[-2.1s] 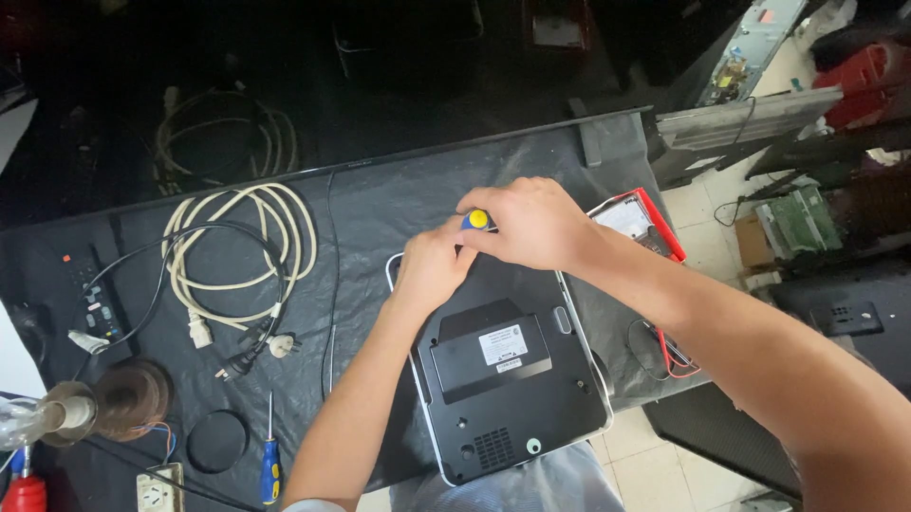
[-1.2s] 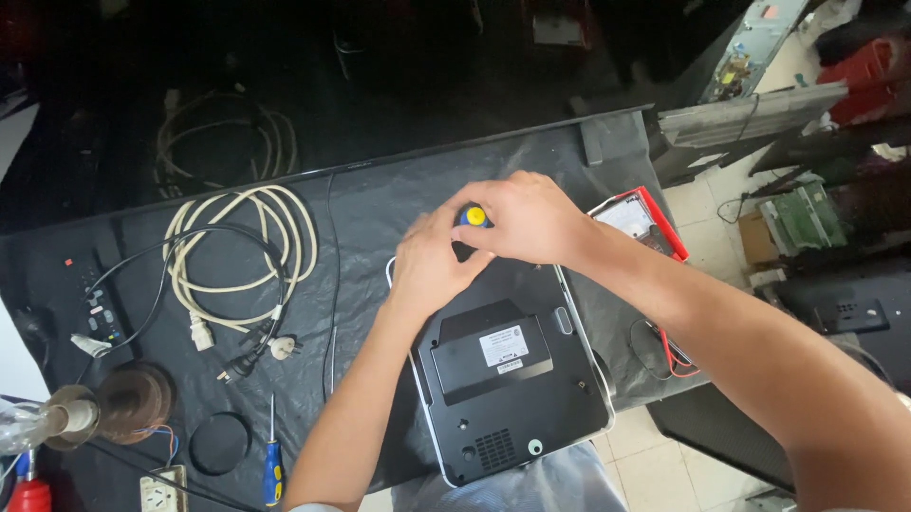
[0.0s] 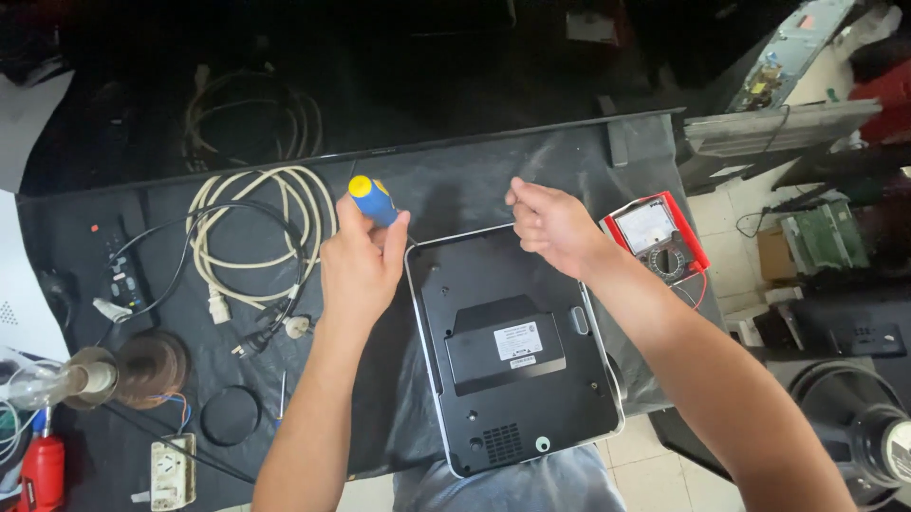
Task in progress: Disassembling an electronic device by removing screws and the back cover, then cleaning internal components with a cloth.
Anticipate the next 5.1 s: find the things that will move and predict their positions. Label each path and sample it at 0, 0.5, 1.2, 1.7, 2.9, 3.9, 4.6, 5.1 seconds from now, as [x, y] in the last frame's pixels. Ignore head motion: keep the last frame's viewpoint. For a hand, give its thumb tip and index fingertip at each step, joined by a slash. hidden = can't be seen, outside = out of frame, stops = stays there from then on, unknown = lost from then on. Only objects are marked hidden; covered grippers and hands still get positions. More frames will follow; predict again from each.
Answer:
large blue and yellow screwdriver: [376, 203] [407, 225] [409, 240] [415, 242] [431, 244] [414, 246] stops
left hand: [400, 219]/[374, 206] [424, 237]/[399, 226] [423, 256]/[401, 258] [410, 248]/[410, 255] [410, 242]/[414, 250] [397, 265]/[407, 232] [411, 251]/[383, 249] [416, 234]/[383, 248]
right hand: [517, 181]/[510, 198] [492, 177]/[488, 201] [416, 241]/[446, 250] [408, 251]/[450, 238] [427, 254]/[435, 256] [425, 254]/[422, 256] stops

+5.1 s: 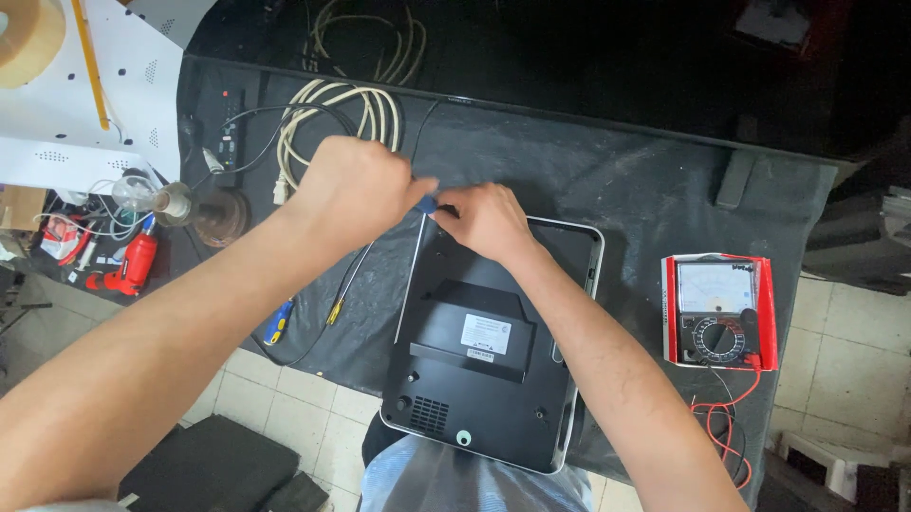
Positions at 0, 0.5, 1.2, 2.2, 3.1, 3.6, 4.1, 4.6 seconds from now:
large blue and yellow screwdriver: [424, 203] [428, 206] [417, 189] [429, 190] [412, 168] [260, 160] [333, 281] [344, 271]
left hand: [421, 188]/[384, 188] [429, 190]/[390, 189] [417, 211]/[410, 154] [445, 211]/[438, 217] [425, 191]/[416, 193] [311, 196]/[291, 151] [337, 300]/[333, 287] [348, 289]/[343, 276]
right hand: [438, 213]/[441, 209] [435, 215]/[439, 204] [440, 211]/[445, 215] [404, 182]/[407, 163] [467, 205]/[457, 172] [478, 179]/[457, 188] [433, 252]/[451, 260] [449, 261]/[450, 255]

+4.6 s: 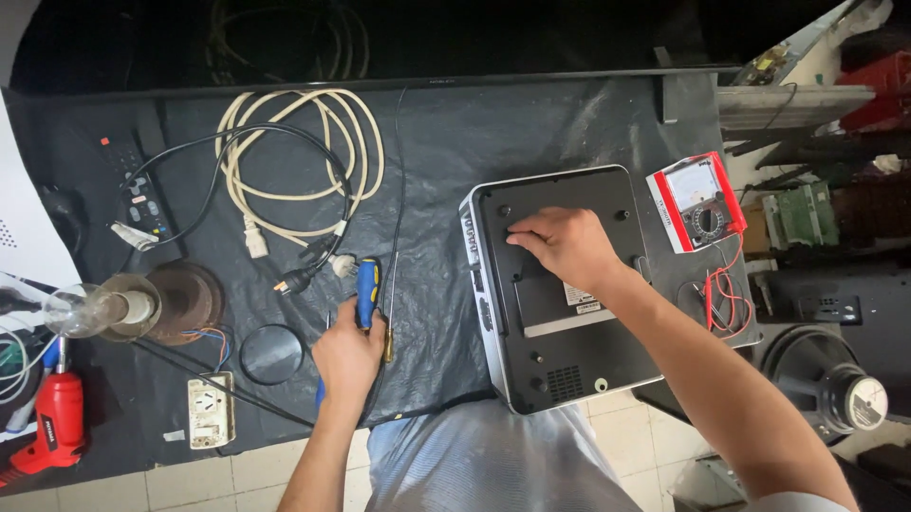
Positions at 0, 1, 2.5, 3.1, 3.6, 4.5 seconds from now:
large blue and yellow screwdriver: [366, 299] [504, 273] [525, 277] stops
left hand: [377, 316]/[360, 307] [524, 281]/[507, 261] [522, 289]/[494, 252] [550, 310]/[496, 262] [559, 316]/[493, 260] [563, 291]/[559, 257]
right hand: [513, 235]/[512, 229] [633, 244]/[627, 254] [631, 283]/[652, 286] [620, 263]/[647, 279] [619, 268]/[648, 282] [517, 287]/[522, 262]

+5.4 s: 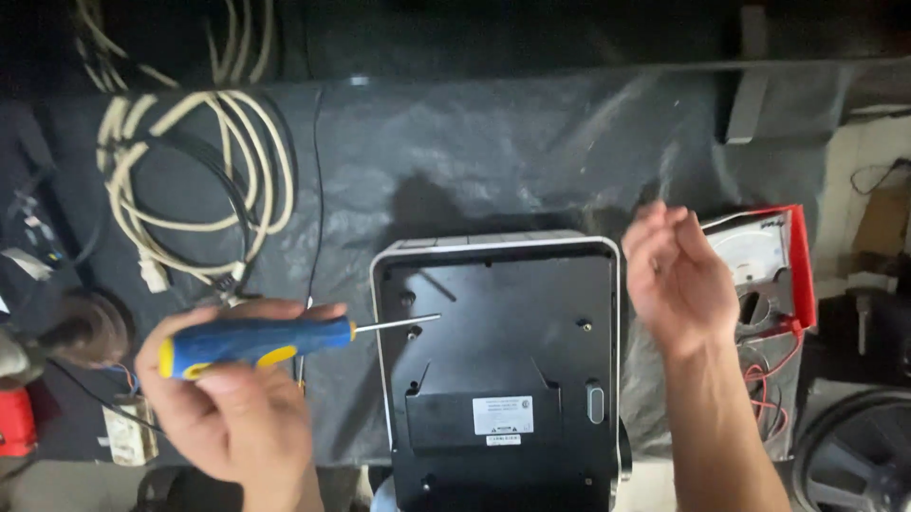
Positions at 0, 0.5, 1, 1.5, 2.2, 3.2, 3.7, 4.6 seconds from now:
large blue and yellow screwdriver: [278, 341] [283, 441] outside outside [327, 357] stops
left hand: [220, 372]/[202, 322] [207, 485]/[201, 420] outside outside [342, 361]/[310, 346] outside/[420, 504] outside/[419, 511] [406, 302]/[386, 263]
right hand: [682, 215]/[686, 216] [711, 229]/[695, 252] [702, 314]/[680, 348] [668, 323]/[649, 288] [587, 417]/[597, 406] [594, 449]/[599, 445] [586, 450]/[591, 444] [508, 262]/[527, 240]

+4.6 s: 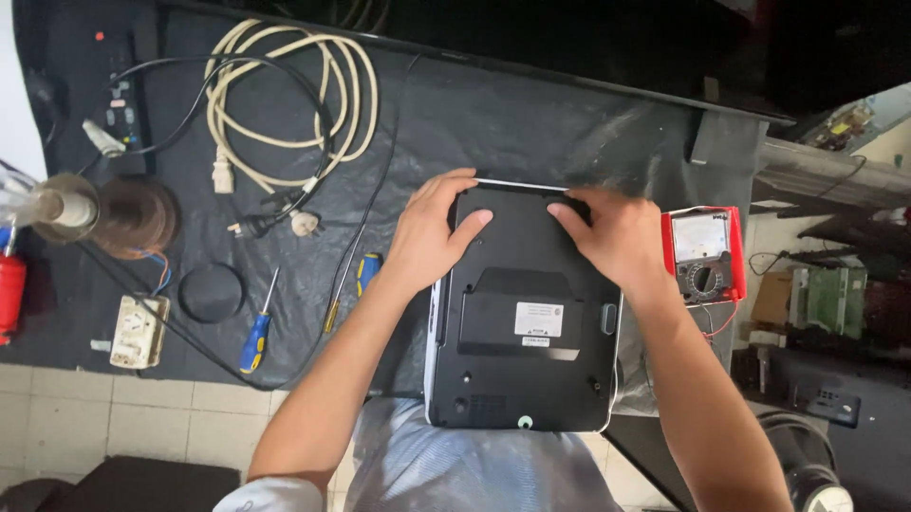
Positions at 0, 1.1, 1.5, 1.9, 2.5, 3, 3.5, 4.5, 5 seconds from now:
black projector with silver trim: [527, 303] [522, 306] [518, 302] [519, 306] [522, 287] [512, 284] [523, 288] stops
large blue and yellow screwdriver: [369, 274] [369, 274] [369, 274] [369, 274] [369, 274] [369, 274] [370, 278] [372, 285] [309, 294]
left hand: [488, 214]/[475, 183] [486, 225]/[464, 194] [527, 227]/[494, 194] [530, 228]/[492, 199] [447, 224]/[434, 186] [436, 220]/[434, 176] [366, 265]/[381, 252] [379, 309]/[363, 286] [317, 320]/[303, 300]
right hand: [556, 208]/[571, 195] [485, 185]/[495, 180] [495, 175]/[501, 177] [492, 176]/[499, 183] [443, 315]/[444, 267] [440, 343]/[433, 309] [544, 269]/[528, 286] [371, 232]/[397, 241] [349, 205]/[345, 203]

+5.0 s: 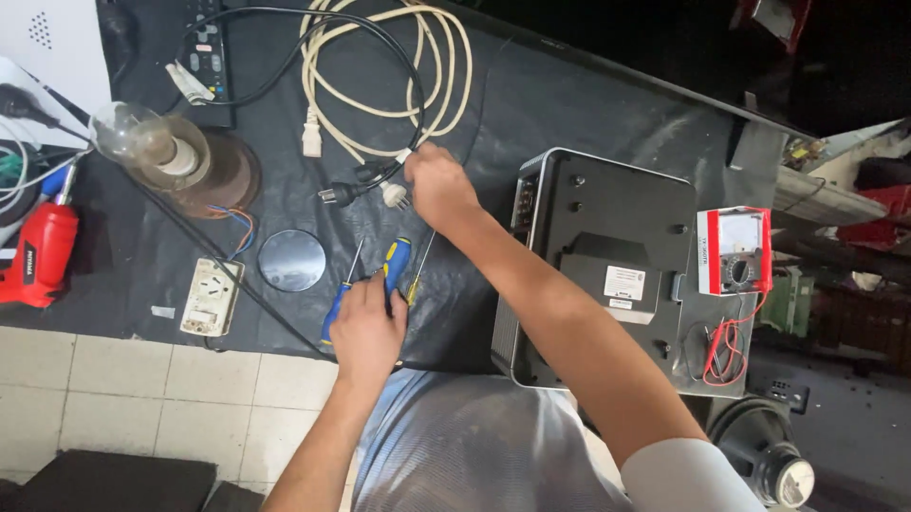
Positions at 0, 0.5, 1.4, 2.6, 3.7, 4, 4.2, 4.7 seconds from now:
black projector with silver trim: [605, 273] [605, 273] [605, 279] [639, 255] [571, 294] [603, 296] [591, 292] [613, 294]
large blue and yellow screwdriver: [394, 267] [406, 272] [604, 297] stops
left hand: [395, 295]/[382, 275] [405, 292]/[390, 269] [577, 217]/[531, 248] [505, 184]/[556, 187] [521, 267]/[504, 228] [570, 206]/[539, 170] [580, 176]/[547, 157] [602, 141]/[571, 146]
right hand: [418, 183]/[415, 181] [438, 178]/[431, 153] [693, 259]/[651, 271] [692, 304]/[746, 262] [641, 324]/[648, 294] [684, 232]/[691, 213] [657, 186]/[662, 184] [706, 175]/[708, 169]

